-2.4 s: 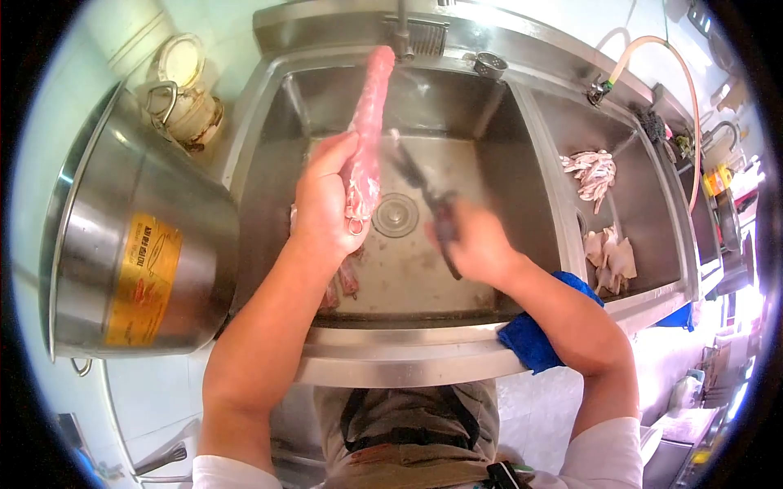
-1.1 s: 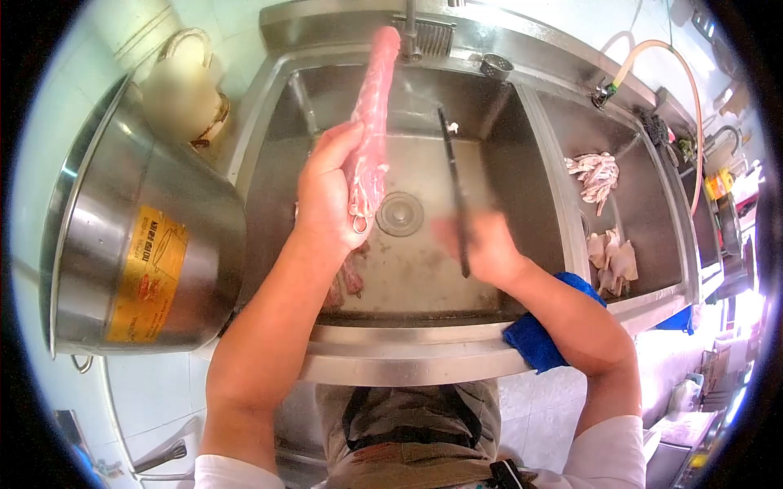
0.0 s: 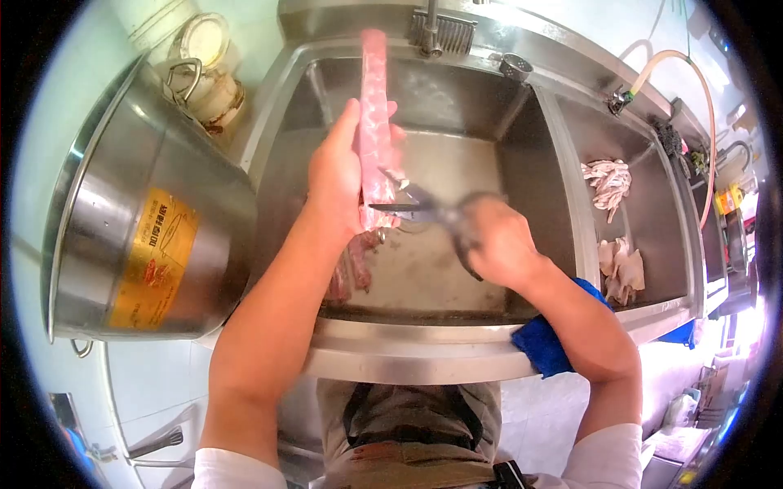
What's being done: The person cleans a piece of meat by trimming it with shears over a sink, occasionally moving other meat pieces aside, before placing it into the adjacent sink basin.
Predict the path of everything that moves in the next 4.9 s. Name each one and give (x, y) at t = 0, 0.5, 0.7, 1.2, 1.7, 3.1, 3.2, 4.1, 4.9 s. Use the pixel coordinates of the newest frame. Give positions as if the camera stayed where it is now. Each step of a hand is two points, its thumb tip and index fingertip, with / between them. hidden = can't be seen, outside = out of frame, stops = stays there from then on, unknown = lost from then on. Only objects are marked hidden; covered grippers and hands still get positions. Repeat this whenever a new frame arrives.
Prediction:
long pink poultry neck with metal ring: (376, 132) (381, 136) (383, 136) (386, 139) (400, 142) (418, 148) (422, 151) (417, 154) (424, 165)
black kitchen shears: (440, 214) (455, 216) (437, 215) (449, 198) (455, 190) (459, 184) (462, 180) (458, 192) (464, 182)
left hand: (361, 105)/(391, 107) (367, 107)/(399, 113) (368, 108)/(401, 115) (375, 114)/(406, 120) (380, 123)/(416, 121) (422, 184)/(429, 144) (431, 191)/(430, 137) (417, 198)/(427, 152) (422, 205)/(428, 153)
right hand: (463, 234)/(475, 215) (455, 238)/(466, 237) (456, 244)/(463, 229) (462, 234)/(471, 225) (470, 220)/(479, 213) (482, 212)/(492, 198) (484, 211)/(494, 202) (485, 220)/(495, 208) (481, 214)/(490, 206)

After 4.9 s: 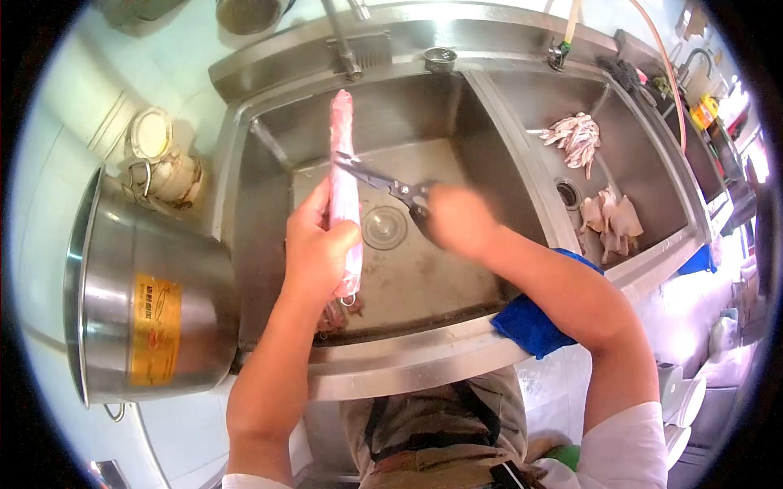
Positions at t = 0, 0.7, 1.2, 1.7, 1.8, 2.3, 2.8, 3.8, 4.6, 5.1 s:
long pink poultry neck with metal ring: (345, 193) (345, 194) (338, 198) (344, 201) (342, 200) (346, 204) (330, 209) (341, 215) (346, 214) (348, 215)
black kitchen shears: (405, 191) (407, 182) (402, 188) (407, 178) (409, 176) (451, 224) (425, 207) (401, 186) (409, 169) (411, 167)
left hand: (351, 229)/(348, 180) (335, 229)/(354, 171) (355, 220)/(358, 190) (352, 227)/(363, 209) (355, 226)/(361, 208) (357, 216)/(345, 192) (336, 199)/(333, 194) (356, 212)/(344, 198) (359, 215)/(351, 202) (362, 214)/(360, 210)
right hand: (430, 216)/(437, 205) (434, 214)/(438, 203) (431, 211)/(440, 203) (433, 200)/(443, 187) (433, 202)/(447, 195) (469, 246)/(471, 244) (441, 230)/(449, 221) (428, 212)/(438, 193) (434, 199)/(444, 185) (434, 193)/(445, 175)

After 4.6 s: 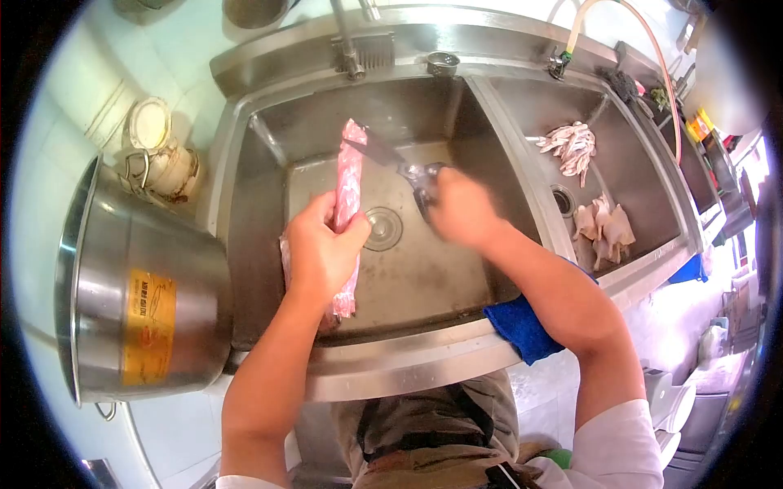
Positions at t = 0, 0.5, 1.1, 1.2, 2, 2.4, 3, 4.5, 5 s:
long pink poultry neck with metal ring: (347, 214) (350, 216) (348, 215) (349, 217) (364, 224) (358, 227) (330, 207) (336, 213) (333, 213)
black kitchen shears: (410, 171) (412, 170) (412, 169) (408, 175) (429, 172) (433, 169) (405, 185) (404, 195) (419, 180)
left hand: (361, 216)/(353, 203) (364, 215)/(362, 211) (361, 218)/(352, 208) (361, 221)/(352, 210) (368, 239)/(363, 214) (362, 220)/(355, 215) (319, 178)/(335, 178) (322, 185)/(343, 184) (321, 186)/(342, 190)
right hand: (433, 203)/(444, 188) (434, 196)/(446, 179) (434, 200)/(443, 187) (432, 199)/(444, 185) (442, 204)/(455, 206) (448, 203)/(457, 205) (428, 214)/(433, 199) (425, 213)/(438, 199) (435, 202)/(448, 198)

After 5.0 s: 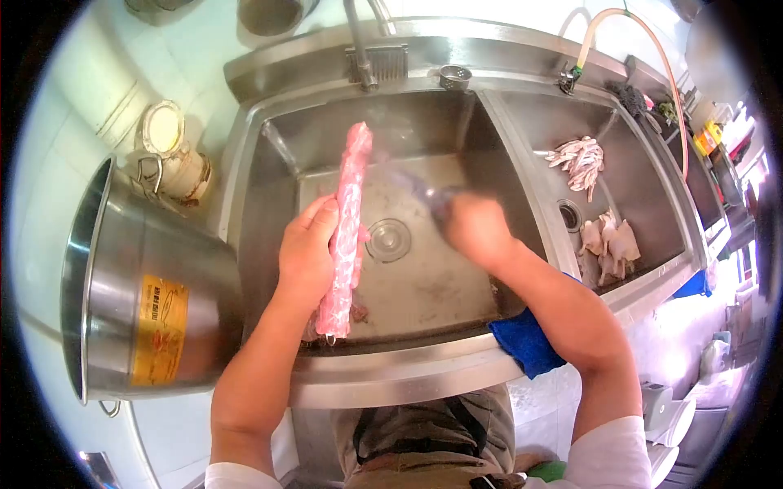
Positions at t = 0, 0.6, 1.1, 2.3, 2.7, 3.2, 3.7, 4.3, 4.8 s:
long pink poultry neck with metal ring: (346, 227) (345, 227) (369, 226) (335, 238) (330, 221) (336, 212) (320, 213) (320, 248) (311, 241)
black kitchen shears: (429, 196) (411, 214) (433, 178) (442, 256) (433, 188) (430, 190) (427, 191) (458, 264) (406, 233)
left hand: (336, 201)/(355, 205) (334, 203)/(350, 198) (357, 214)/(372, 202) (355, 220)/(347, 222) (335, 198)/(347, 208) (340, 213)/(346, 197) (330, 210)/(326, 186) (289, 188)/(333, 196) (283, 186)/(309, 198)
right hand: (445, 218)/(458, 213) (436, 228)/(443, 223) (450, 209)/(463, 196) (463, 272)/(467, 268) (448, 222)/(456, 212) (449, 219)/(457, 203) (452, 218)/(463, 212) (477, 273)/(482, 269) (426, 263)/(427, 245)

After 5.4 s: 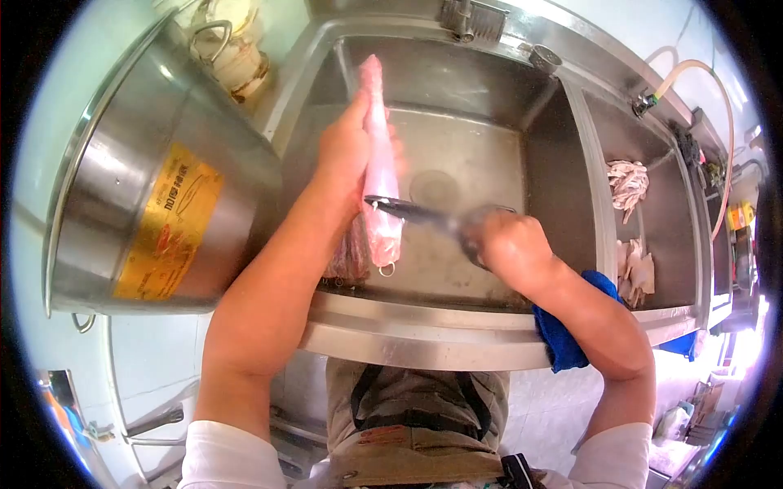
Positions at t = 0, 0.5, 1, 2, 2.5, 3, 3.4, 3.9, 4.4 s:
black kitchen shears: (450, 222) (452, 212) (463, 210) (450, 197) (444, 203) (447, 205) (440, 211) (443, 209) (459, 190)
left hand: (366, 89)/(382, 115) (367, 84)/(387, 108) (363, 80)/(390, 101) (370, 85)/(401, 106) (390, 96)/(406, 115) (392, 90)/(408, 115) (379, 89)/(408, 108) (379, 84)/(404, 104) (383, 90)/(406, 108)
right hand: (482, 244)/(491, 232) (475, 230)/(488, 215) (477, 236)/(482, 225) (473, 216)/(482, 216) (470, 224)/(477, 211) (468, 240)/(467, 225) (466, 231)/(479, 214) (465, 235)/(474, 215) (470, 225)/(479, 211)

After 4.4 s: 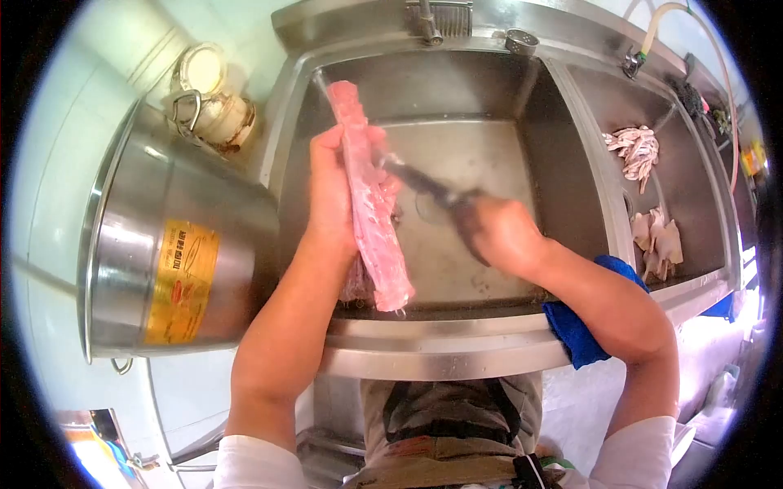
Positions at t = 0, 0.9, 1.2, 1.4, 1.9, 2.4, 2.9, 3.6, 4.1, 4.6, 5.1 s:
long pink poultry neck with metal ring: (368, 198) (375, 195) (379, 198) (373, 198) (396, 187) (357, 171) (349, 170) (342, 171) (343, 167) (344, 165) (349, 198)
black kitchen shears: (449, 199) (438, 198) (448, 183) (464, 173) (506, 228) (470, 196) (451, 225) (458, 221) (455, 218) (457, 220) (498, 223)
left hand: (341, 125)/(368, 135) (347, 126)/(393, 121) (358, 125)/(400, 126) (356, 125)/(395, 133) (387, 140)/(410, 157) (326, 127)/(357, 139) (319, 127)/(346, 139) (307, 124)/(336, 145) (312, 122)/(345, 126) (314, 122)/(345, 128) (307, 116)/(349, 131)
right hand: (466, 232)/(474, 216) (467, 222)/(474, 203) (479, 210)/(489, 203) (481, 209)/(486, 204) (519, 243)/(524, 243) (485, 228)/(490, 216) (486, 237)/(490, 225) (488, 229)/(497, 224) (485, 233)/(492, 219) (485, 234)/(492, 227) (516, 239)/(524, 239)

